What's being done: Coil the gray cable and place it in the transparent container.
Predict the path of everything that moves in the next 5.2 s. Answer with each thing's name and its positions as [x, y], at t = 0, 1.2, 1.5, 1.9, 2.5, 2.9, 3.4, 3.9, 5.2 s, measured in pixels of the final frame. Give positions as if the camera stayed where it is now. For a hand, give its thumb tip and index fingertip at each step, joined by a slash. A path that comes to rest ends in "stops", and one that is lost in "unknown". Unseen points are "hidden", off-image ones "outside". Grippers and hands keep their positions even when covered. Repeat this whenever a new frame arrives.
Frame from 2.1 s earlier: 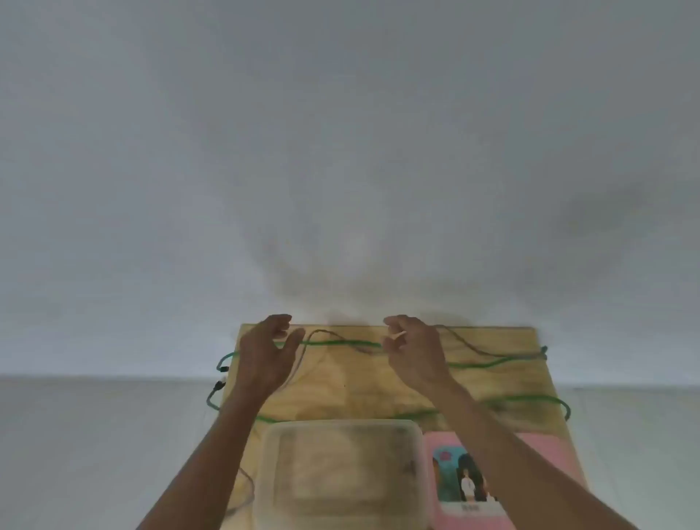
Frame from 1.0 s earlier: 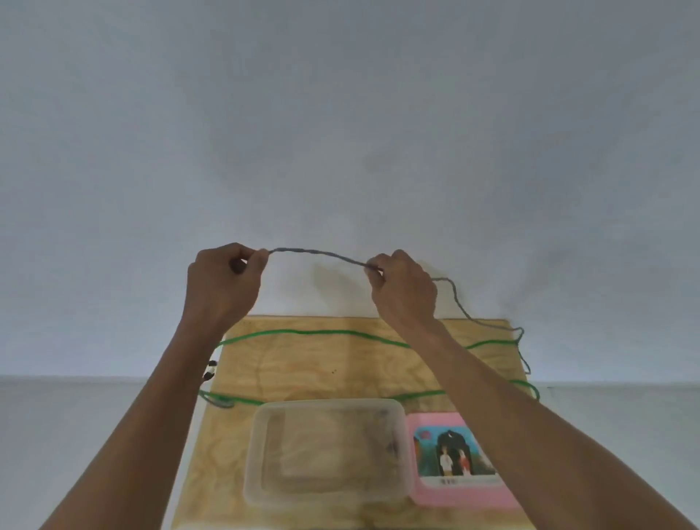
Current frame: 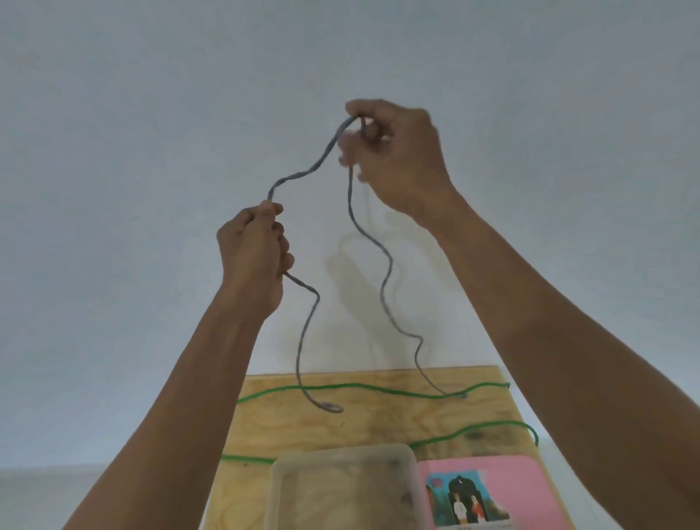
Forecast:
gray cable: [328, 151] [198, 350] [237, 357] [332, 199] [308, 233] [254, 231] [348, 251] [284, 252] [319, 213]
left hand: [270, 210]/[283, 213] [312, 240]/[327, 276] [277, 222]/[267, 266] [304, 185]/[304, 230] [291, 206]/[285, 232] [323, 213]/[338, 221] [348, 180]/[378, 192] [278, 172]/[298, 172] [324, 179]/[339, 183]
right hand: [348, 145]/[349, 118] [317, 278]/[325, 298] [367, 269]/[362, 278] [353, 253]/[359, 232] [373, 231]/[377, 244] [326, 263]/[331, 257] [327, 221]/[308, 239] [295, 264]/[287, 272] [320, 245]/[307, 265]

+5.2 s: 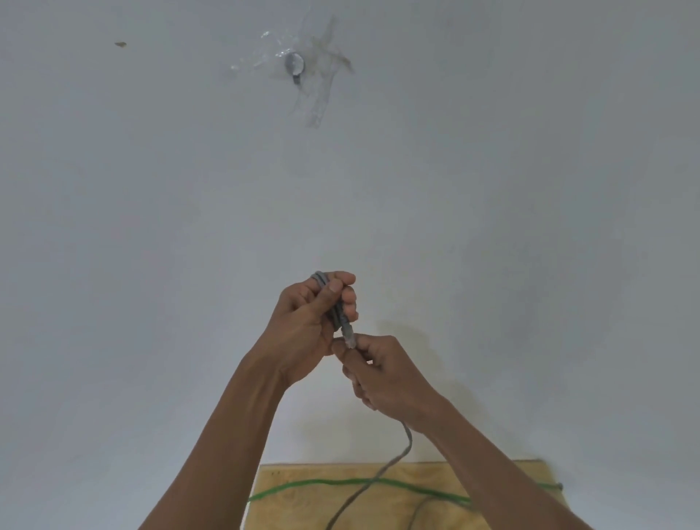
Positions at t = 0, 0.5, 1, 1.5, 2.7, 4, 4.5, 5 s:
gray cable: [337, 311] [320, 331] [349, 341] [343, 326] [350, 333] [353, 344] [362, 332] [348, 303]
left hand: [341, 282]/[355, 284] [330, 301]/[344, 319] [360, 303]/[382, 327] [350, 300]/[368, 300] [360, 300]/[386, 315] [358, 296]/[377, 343] [385, 304]/[396, 324] [362, 279]/[374, 282]
right hand: [338, 341]/[326, 361] [348, 324]/[343, 324] [350, 303]/[347, 317] [339, 361]/[347, 376] [354, 303]/[351, 304] [361, 320]/[366, 306] [365, 300]/[354, 303] [358, 338]/[344, 344]

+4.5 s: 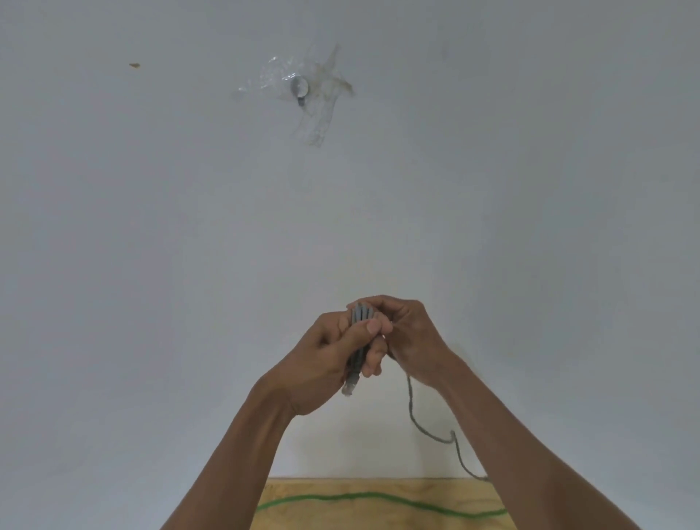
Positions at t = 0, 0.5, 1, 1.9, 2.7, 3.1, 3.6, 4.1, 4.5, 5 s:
gray cable: [359, 344] [345, 315] [342, 334] [353, 325] [343, 352] [357, 335] [338, 316] [354, 344] [354, 347] [374, 324]
left hand: [381, 318]/[392, 338] [360, 292]/[371, 295] [353, 312]/[363, 352] [364, 286]/[388, 299] [349, 303]/[376, 345] [357, 292]/[391, 333] [343, 275]/[370, 301] [341, 288]/[391, 346] [352, 288]/[379, 364] [369, 277]/[361, 332]
right hand: [362, 313]/[351, 315] [355, 350]/[341, 356] [358, 331]/[354, 329] [357, 334]/[356, 362] [349, 313]/[347, 301] [358, 297]/[348, 295] [347, 356]/[340, 360] [356, 303]/[358, 296] [362, 299]/[359, 314] [369, 274]/[363, 291]

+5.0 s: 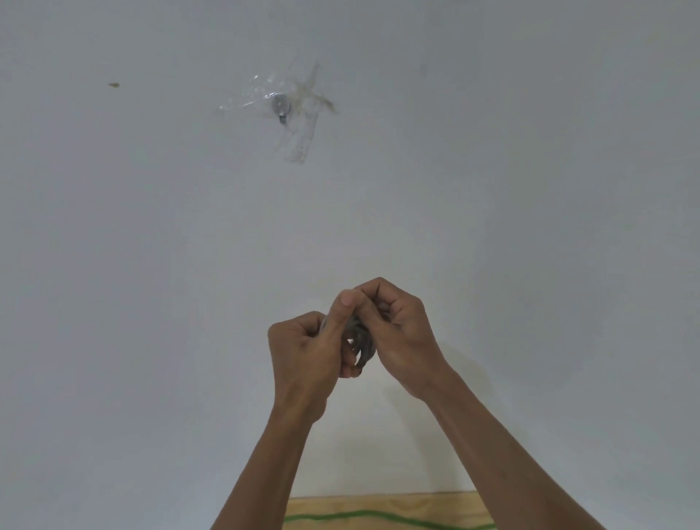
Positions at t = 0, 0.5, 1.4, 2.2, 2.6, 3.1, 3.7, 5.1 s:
gray cable: [359, 342] [350, 357] [352, 358] [328, 357] [321, 359] [310, 368] [322, 376] outside
left hand: [353, 295]/[347, 349] [320, 293]/[331, 351] [327, 295]/[347, 343] [297, 297]/[303, 345] [294, 297]/[301, 353] [287, 306]/[273, 368] [302, 319]/[294, 378] outside
right hand: [353, 291]/[348, 308] [359, 322]/[336, 319] [369, 330]/[351, 324] [349, 337]/[328, 325] [321, 383]/[318, 327] [339, 373]/[335, 372] [331, 378]/[336, 352] outside

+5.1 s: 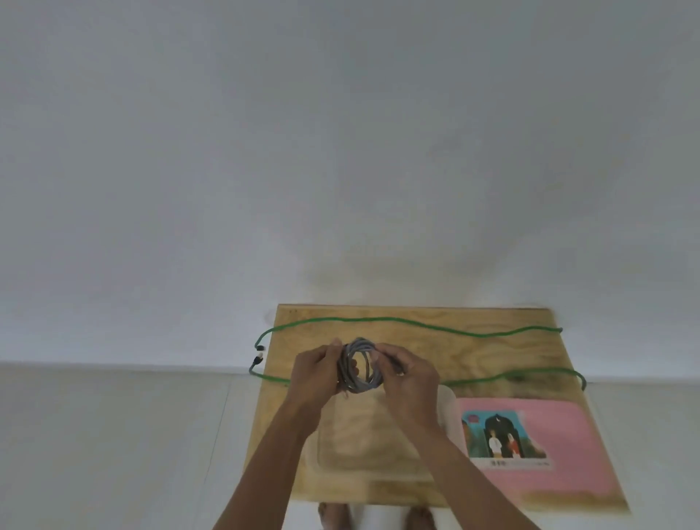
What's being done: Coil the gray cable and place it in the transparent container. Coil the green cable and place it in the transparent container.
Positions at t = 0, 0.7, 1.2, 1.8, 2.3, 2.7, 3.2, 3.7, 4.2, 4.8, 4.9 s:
gray cable: [360, 365] [346, 423] [338, 419] [338, 415] [343, 418] [343, 418] [343, 418] [343, 418] [343, 418] hidden hidden
green cable: [407, 321] [407, 321] [407, 321] [407, 321] [407, 321] [407, 321] [413, 341] [371, 263] [379, 140] [375, 38] [380, 16]
left hand: [337, 337]/[355, 359] [328, 418]/[315, 386] [329, 419]/[316, 387] [328, 418]/[315, 386] [351, 355]/[344, 339] [389, 328]/[392, 312] [392, 327]/[396, 324] [310, 287]/[310, 301] [319, 165]/[341, 176] [354, 245]/[367, 263] [349, 238]/[368, 258]
right hand: [376, 353]/[374, 345] [357, 416]/[357, 411] [345, 409]/[347, 411] [366, 402]/[360, 406] [423, 373]/[418, 369] [473, 334]/[470, 326] [469, 340]/[463, 332] [437, 249]/[439, 247] [326, 301]/[331, 269] [331, 159]/[332, 164] [323, 128]/[330, 129]

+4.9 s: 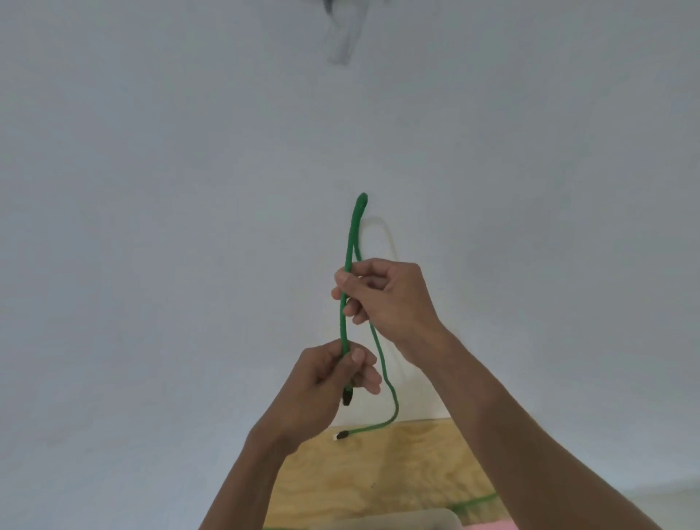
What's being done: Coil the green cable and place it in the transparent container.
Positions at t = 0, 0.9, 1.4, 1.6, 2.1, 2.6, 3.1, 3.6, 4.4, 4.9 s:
green cable: [361, 202] [366, 244] [367, 209] [368, 225] [376, 255] [414, 259] [398, 210] [380, 240] [411, 222] [388, 208]
left hand: [355, 349]/[370, 365] [377, 192]/[400, 188] [386, 158]/[409, 166] [391, 171]/[411, 181] [394, 221]/[398, 257] [447, 213]/[471, 242] [432, 167]/[449, 166] [415, 205]/[423, 225] [458, 185]/[474, 188] [428, 176]/[436, 178]
right hand: [337, 273]/[340, 272] [360, 268]/[360, 278] [378, 237]/[379, 264] [388, 239]/[393, 261] [395, 247]/[396, 236] [428, 200]/[413, 211] [413, 250]/[402, 256] [428, 231]/[421, 217] [422, 262]/[417, 263] [418, 268]/[410, 262]

